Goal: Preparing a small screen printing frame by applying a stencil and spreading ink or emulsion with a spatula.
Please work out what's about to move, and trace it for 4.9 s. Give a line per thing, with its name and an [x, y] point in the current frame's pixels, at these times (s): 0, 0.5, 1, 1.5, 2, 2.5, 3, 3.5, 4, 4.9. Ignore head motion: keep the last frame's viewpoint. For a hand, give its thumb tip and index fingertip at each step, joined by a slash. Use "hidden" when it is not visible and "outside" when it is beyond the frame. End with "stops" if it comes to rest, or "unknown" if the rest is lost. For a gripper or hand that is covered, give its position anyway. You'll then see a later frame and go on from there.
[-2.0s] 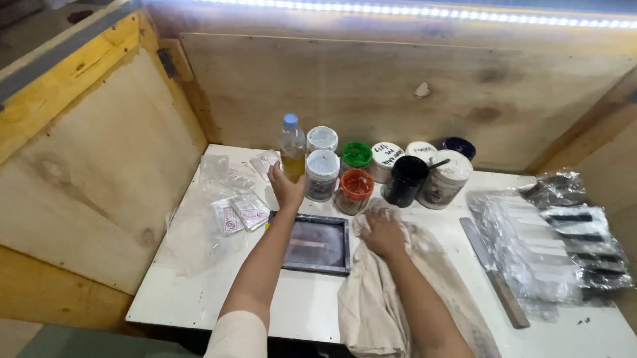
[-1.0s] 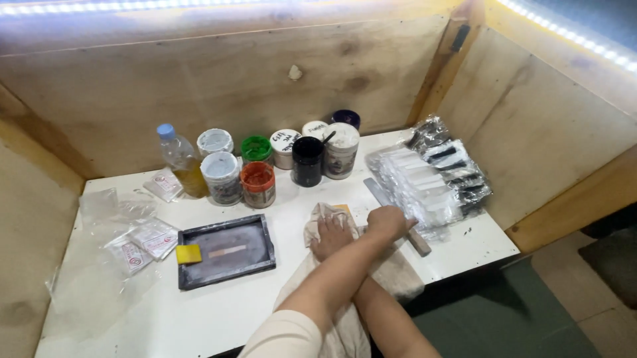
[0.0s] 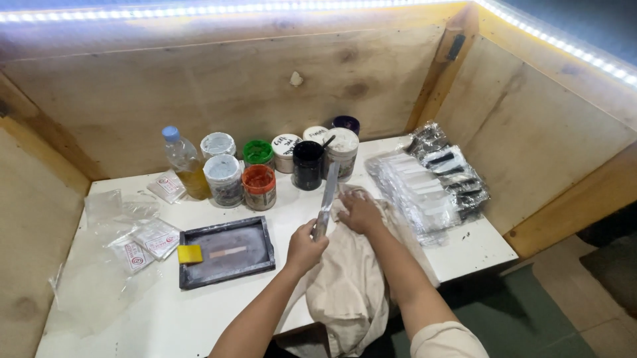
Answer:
beige cloth rag: [353, 273] [358, 275] [368, 319] [346, 276] [360, 265] [354, 307] [324, 307] [322, 310] [330, 297] [316, 304]
metal spatula with wooden handle: [326, 202] [328, 215] [319, 223] [293, 216] [310, 217] [327, 231] [321, 233] [326, 226] [310, 229] [302, 222]
left hand: [324, 240]/[316, 221] [320, 251]/[314, 233] [309, 265]/[304, 245] [290, 259]/[282, 239] [302, 258]/[296, 239] [313, 278]/[311, 253] [302, 289]/[301, 267] [295, 280]/[295, 254] [287, 274]/[287, 250] [293, 267]/[285, 246]
right hand: [338, 212]/[339, 194] [355, 211]/[366, 197] [360, 271]/[363, 249] [301, 224]/[304, 205] [348, 201]/[359, 188] [373, 248]/[377, 247] [305, 244]/[309, 235] [303, 246]/[308, 237] [338, 222]/[339, 225] [319, 233]/[311, 225]

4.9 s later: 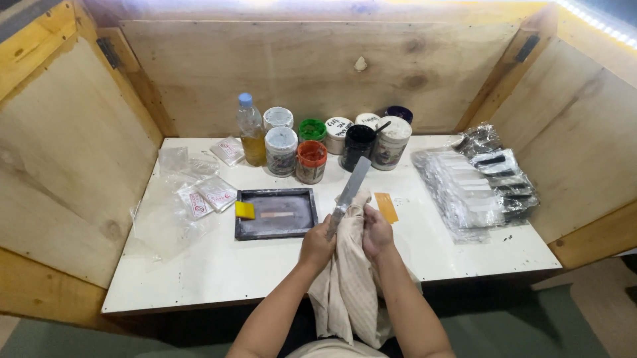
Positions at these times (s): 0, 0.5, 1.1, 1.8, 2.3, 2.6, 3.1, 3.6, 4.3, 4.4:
beige cloth rag: [351, 273] [352, 276] [351, 272] [359, 272] [352, 274] [385, 250] [378, 260] [370, 267] [364, 258] [357, 255]
metal spatula with wooden handle: [348, 196] [363, 187] [363, 193] [347, 197] [367, 208] [346, 223] [345, 233] [358, 223] [321, 193] [321, 191]
left hand: [338, 233]/[331, 214] [343, 237]/[338, 216] [328, 237]/[329, 215] [323, 233]/[322, 219] [332, 249]/[336, 229] [321, 258]/[322, 245] [332, 259]/[334, 242] [335, 255]/[336, 235] [314, 234]/[306, 216] [313, 232]/[310, 213]
right hand: [362, 209]/[356, 201] [350, 206]/[350, 207] [341, 211]/[343, 205] [397, 196]/[395, 206] [377, 192]/[380, 197] [431, 178]/[431, 188] [363, 202]/[358, 191] [388, 185]/[384, 187] [337, 201]/[344, 199] [323, 204]/[324, 193]

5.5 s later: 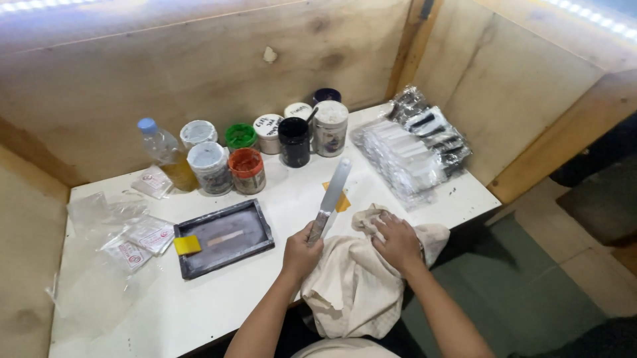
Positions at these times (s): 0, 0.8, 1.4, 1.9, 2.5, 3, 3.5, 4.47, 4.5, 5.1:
beige cloth rag: [360, 276] [390, 280] [424, 246] [431, 244] [398, 262] [384, 262] [365, 247] [217, 337] [213, 342] [200, 323]
metal spatula with wooden handle: [329, 202] [374, 209] [401, 197] [416, 195] [379, 185] [329, 193] [278, 205] [193, 243] [188, 245] [106, 281]
left hand: [323, 240]/[315, 221] [355, 244]/[350, 225] [382, 231]/[376, 213] [394, 225]/[390, 207] [364, 219]/[358, 202] [319, 229]/[312, 212] [271, 247]/[261, 231] [196, 291]/[184, 274] [192, 297]/[181, 278] [126, 327]/[109, 314]
right hand: [372, 238]/[373, 221] [418, 230]/[413, 219] [448, 193]/[450, 187] [451, 192]/[452, 181] [404, 234]/[412, 220] [373, 231]/[377, 215] [318, 209]/[321, 190] [163, 332]/[174, 320] [159, 332]/[169, 320] [136, 294]/[143, 282]

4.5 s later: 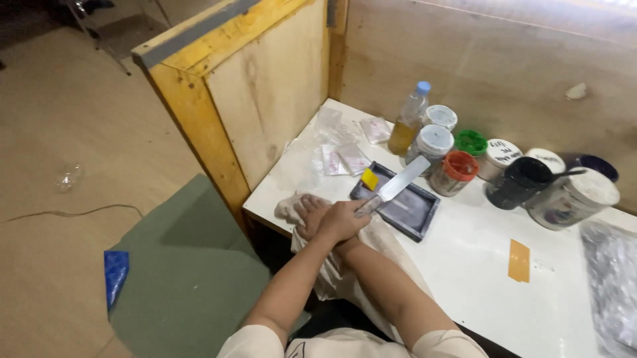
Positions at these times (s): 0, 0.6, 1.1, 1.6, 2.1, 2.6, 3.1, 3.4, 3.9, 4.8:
beige cloth rag: [343, 261] [336, 241] [327, 253] [340, 254] [369, 275] [456, 309] [473, 320] [479, 303] [478, 296] [474, 332]
metal spatula with wooden handle: [394, 186] [331, 165] [308, 167] [318, 162] [371, 172] [425, 196] [410, 190] [418, 200] [440, 211] [528, 280]
left hand: [370, 220]/[368, 202] [319, 200]/[314, 184] [301, 200]/[292, 187] [314, 197]/[305, 183] [357, 209]/[351, 193] [399, 228]/[396, 212] [391, 224]/[385, 209] [396, 232]/[390, 216] [412, 239]/[410, 221] [511, 304]/[509, 277]
right hand: [324, 221]/[332, 220] [322, 188]/[327, 185] [298, 208]/[305, 191] [318, 209]/[328, 190] [348, 245]/[357, 226] [465, 273]/[477, 257] [479, 288]/[485, 270] [482, 247]/[494, 234] [493, 238]/[495, 224] [537, 323]/[525, 308]

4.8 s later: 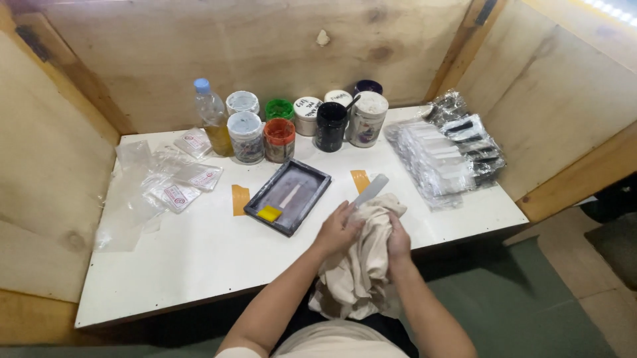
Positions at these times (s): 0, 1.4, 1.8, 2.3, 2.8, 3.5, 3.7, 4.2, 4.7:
beige cloth rag: [360, 257] [290, 266] [294, 254] [292, 261] [293, 261] [216, 266] [186, 261] [116, 269] [114, 264]
metal spatula with wooden handle: [363, 197] [352, 209] stops
left hand: [362, 223]/[353, 203] [265, 215]/[263, 214] [284, 212]/[274, 208] [262, 212]/[288, 210] [278, 228]/[271, 233] [145, 225]/[106, 213] [91, 207]/[48, 195] [147, 239]/[132, 215] [199, 201]/[198, 205]
right hand: [388, 219]/[378, 214] [286, 227]/[271, 226] [286, 211]/[287, 211] [274, 214]/[275, 208] [276, 207]/[287, 209] [260, 252]/[256, 235] [263, 267]/[259, 255] [264, 260]/[262, 253] [351, 192]/[353, 194]

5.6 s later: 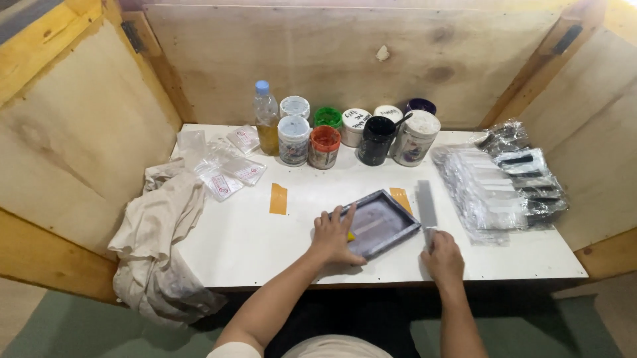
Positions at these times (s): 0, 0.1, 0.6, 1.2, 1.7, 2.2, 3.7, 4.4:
metal spatula with wooden handle: [428, 217] [449, 213] [459, 225] [451, 216] [457, 217] stops
small dark screen printing frame with yellow squeegee: [374, 226] [382, 225] [401, 228] [431, 221] stops
clear plastic bag: [162, 200] [162, 200] [162, 200] [162, 200] [162, 200] [194, 156] [176, 115] [307, 205]
left hand: [366, 264]/[353, 203] [378, 265]/[361, 206] [378, 237]/[369, 223] [390, 237]/[389, 222] [249, 184]/[245, 169] [233, 165]/[220, 179] [181, 113]/[182, 111] [279, 204]/[280, 208]
right hand: [428, 254]/[433, 248] [446, 252]/[452, 250] [461, 253]/[464, 249] [458, 243]/[463, 239] [330, 219]/[326, 212] [296, 193]/[294, 190] [299, 182]/[301, 180] [342, 198]/[349, 199]

